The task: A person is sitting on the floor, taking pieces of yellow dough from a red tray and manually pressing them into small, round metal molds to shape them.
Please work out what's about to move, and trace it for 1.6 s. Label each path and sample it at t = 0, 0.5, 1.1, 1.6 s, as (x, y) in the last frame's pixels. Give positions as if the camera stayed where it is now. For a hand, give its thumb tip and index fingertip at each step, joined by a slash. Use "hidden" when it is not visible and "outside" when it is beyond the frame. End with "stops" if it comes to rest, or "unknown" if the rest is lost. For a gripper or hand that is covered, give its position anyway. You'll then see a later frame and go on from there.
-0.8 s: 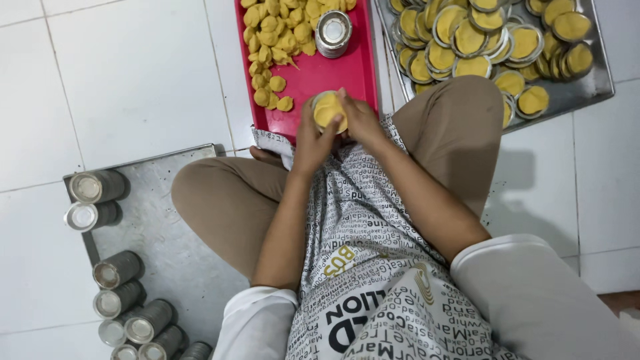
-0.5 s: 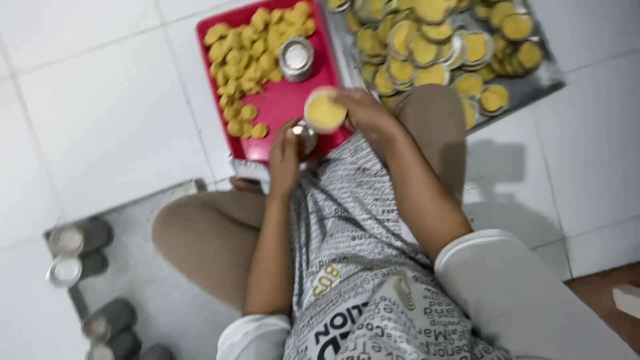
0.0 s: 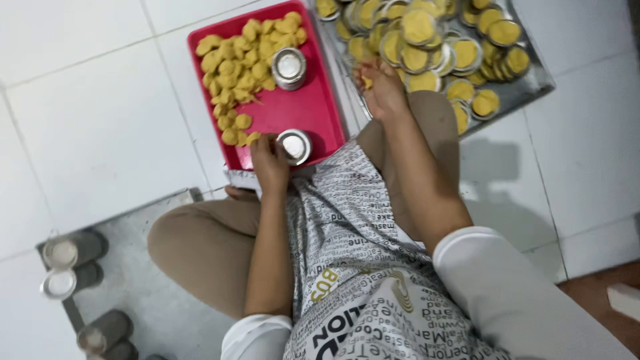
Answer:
empty round metal mold: (293, 147) (292, 148) (234, 132) (185, 128)
left hand: (277, 144)/(277, 139) (278, 146)/(272, 144) (222, 141)/(223, 144) (186, 150)/(188, 153)
right hand: (362, 71)/(367, 63) (314, 101)/(311, 115) (291, 118)/(292, 113) (243, 106)/(234, 85)

